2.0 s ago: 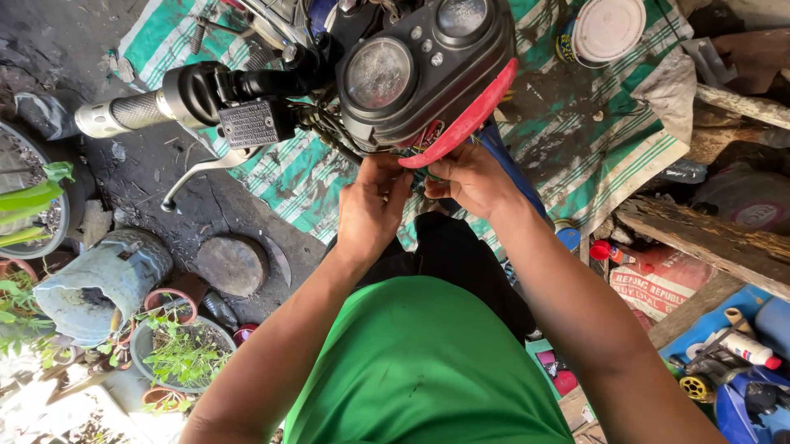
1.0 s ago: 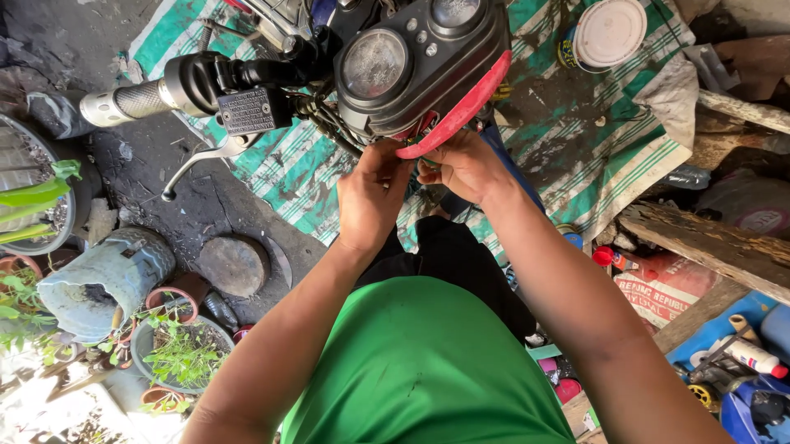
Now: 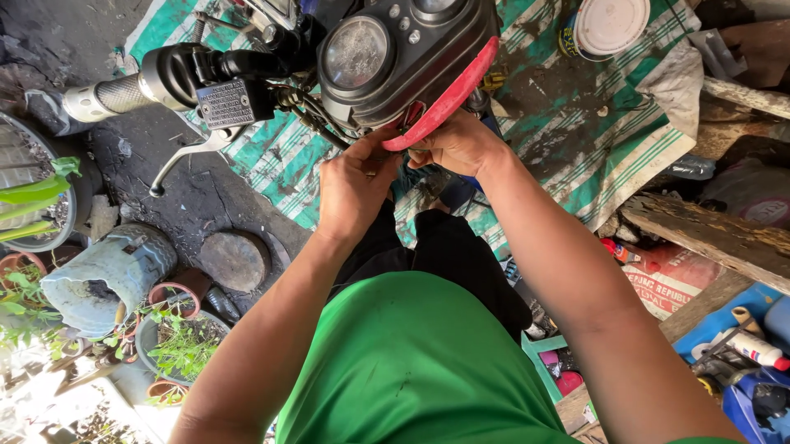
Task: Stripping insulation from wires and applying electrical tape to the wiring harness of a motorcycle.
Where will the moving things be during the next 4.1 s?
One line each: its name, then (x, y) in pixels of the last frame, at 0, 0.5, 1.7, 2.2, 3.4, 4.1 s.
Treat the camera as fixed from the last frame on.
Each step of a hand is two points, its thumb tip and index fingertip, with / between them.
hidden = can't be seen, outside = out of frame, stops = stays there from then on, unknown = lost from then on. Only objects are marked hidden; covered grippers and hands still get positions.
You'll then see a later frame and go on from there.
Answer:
left hand: (395, 160)/(394, 131) (393, 161)/(393, 131) (406, 163)/(401, 133) (407, 158)/(398, 135) (411, 155)/(403, 139) (401, 152)/(403, 144)
right hand: (408, 140)/(407, 135) (408, 142)/(411, 142) (423, 142)/(413, 140) (408, 147)/(405, 141) (396, 149)/(394, 146) (398, 147)/(395, 141)

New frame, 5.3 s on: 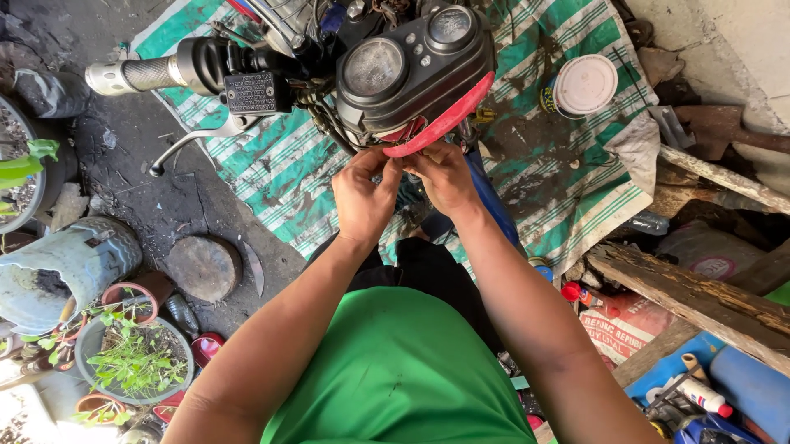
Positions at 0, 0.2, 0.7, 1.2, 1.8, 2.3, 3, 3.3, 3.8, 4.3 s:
strip of green electrical tape: hidden hidden hidden hidden hidden (415, 161) (416, 166) (432, 166) (443, 224) (436, 227)
left hand: (396, 158)/(399, 155) (403, 163)/(402, 156) (397, 162)/(392, 155) (402, 163)/(393, 152) (403, 165)/(399, 154) (402, 163)/(398, 149) (396, 162)/(395, 147) (392, 161)/(390, 144) (415, 224)/(415, 200) (431, 226)/(429, 203)
right hand: (399, 150)/(400, 153) (401, 153)/(407, 154) (400, 155)/(407, 155) (402, 154)/(402, 142) (403, 161)/(401, 138) (435, 168)/(420, 152) (430, 172)/(425, 168) (439, 169)/(437, 170) (458, 223)/(452, 218) (448, 214)/(438, 208)

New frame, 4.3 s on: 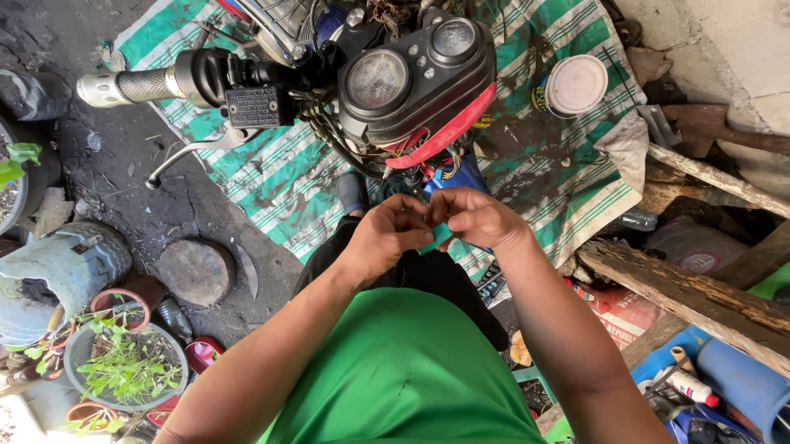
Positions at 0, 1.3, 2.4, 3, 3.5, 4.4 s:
strip of green electrical tape: (437, 237) (411, 211) (415, 205) (413, 207) (412, 204) (447, 187)
left hand: (433, 236)/(430, 213) (407, 209)/(394, 199) (412, 204)/(394, 189) (409, 207)/(392, 194) (407, 203)/(393, 191) (435, 198)/(418, 168)
right hand: (449, 224)/(438, 217) (423, 233)/(432, 233) (429, 237)/(422, 237) (423, 225)/(418, 227) (430, 231)/(445, 250) (444, 222)/(439, 218)

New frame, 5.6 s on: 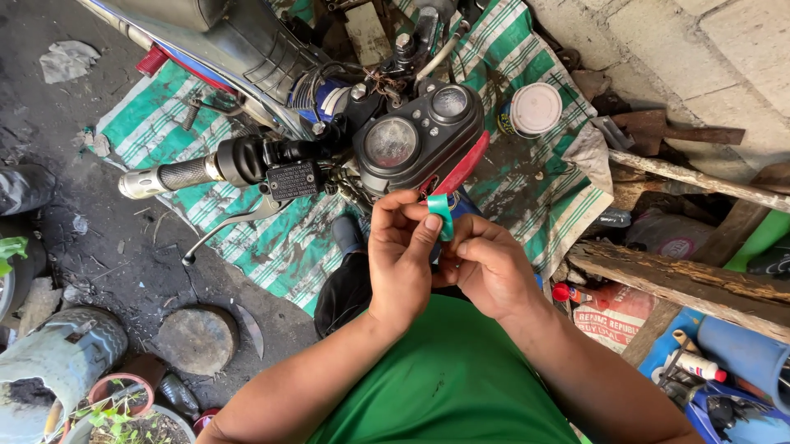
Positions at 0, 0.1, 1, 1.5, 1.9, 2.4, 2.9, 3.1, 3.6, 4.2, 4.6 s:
strip of green electrical tape: (439, 216) (440, 215) (415, 254) (418, 254) (418, 236) (423, 234) (455, 223) (450, 231) (446, 230) (435, 235) (426, 219)
motorcycle harness wires: (407, 215) (407, 215) (407, 215) (407, 215) (407, 215) (407, 215) (404, 214) (401, 207) (400, 203) (397, 202) (398, 210)
left hand: (433, 218)/(414, 197) (430, 220)/(412, 198) (410, 254)/(412, 248) (414, 256)/(417, 255) (418, 243)/(423, 249) (423, 243)/(424, 244) (403, 219)/(406, 212) (396, 214)/(398, 206) (398, 204)/(398, 204) (393, 211)/(392, 207) (399, 220)/(405, 210)
right hand: (457, 253)/(455, 249) (459, 248)/(456, 249) (468, 264)/(455, 267) (456, 242)/(465, 268) (425, 246)/(420, 232) (428, 234)/(425, 235) (457, 217)/(455, 221) (452, 227)/(449, 231) (451, 227)/(449, 228) (438, 234)/(435, 234) (427, 212)/(421, 208)

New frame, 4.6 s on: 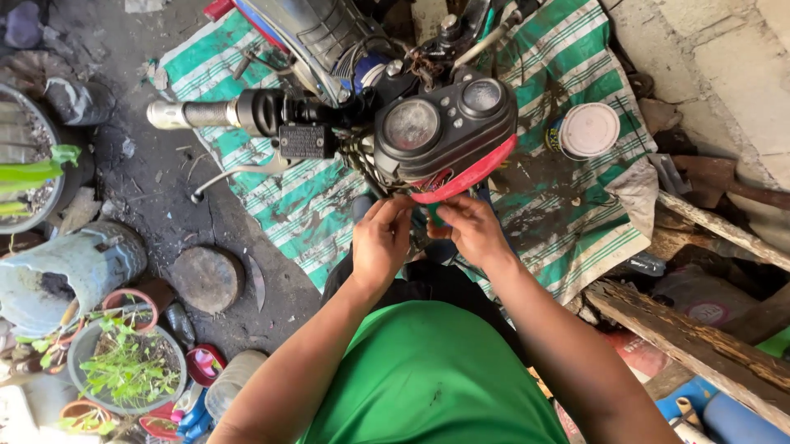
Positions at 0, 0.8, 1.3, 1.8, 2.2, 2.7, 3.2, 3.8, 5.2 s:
strip of green electrical tape: (436, 215) (456, 240) (442, 278) (450, 321) (459, 274) (437, 208) hidden hidden hidden
motorcycle harness wires: (405, 197) (416, 195) (413, 186) (407, 185) (414, 188) (415, 195) (421, 204) stops
left hand: (406, 209)/(414, 200) (429, 196)/(420, 183) (423, 187)/(419, 182) (419, 191)/(423, 186) (423, 194)/(421, 190) (426, 195)/(419, 201) (423, 208)/(420, 198) (422, 208)/(413, 193) (421, 207)/(416, 189)
right hand: (439, 208)/(433, 203) (459, 237)/(453, 227) (444, 276)/(438, 266) (453, 318)/(447, 306) (461, 272)/(456, 263) (440, 206)/(436, 204) (434, 195)/(431, 191) (425, 194)/(422, 186) (428, 199)/(428, 184)

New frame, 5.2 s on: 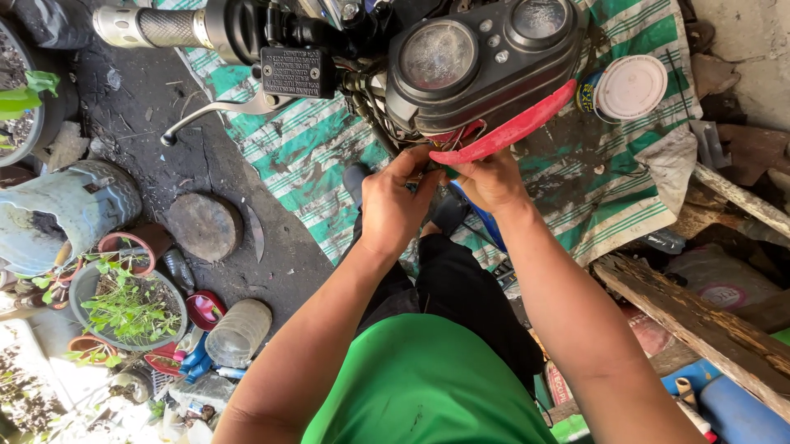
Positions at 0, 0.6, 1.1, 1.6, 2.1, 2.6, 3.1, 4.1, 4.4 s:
right hand: (448, 158)/(449, 140) (467, 170)/(461, 157) (450, 162)/(447, 154) (445, 158)/(443, 149) (447, 159)/(445, 141) (444, 167)/(442, 142) (436, 159)/(437, 147) (434, 159)/(434, 157) (434, 162)/(437, 158)

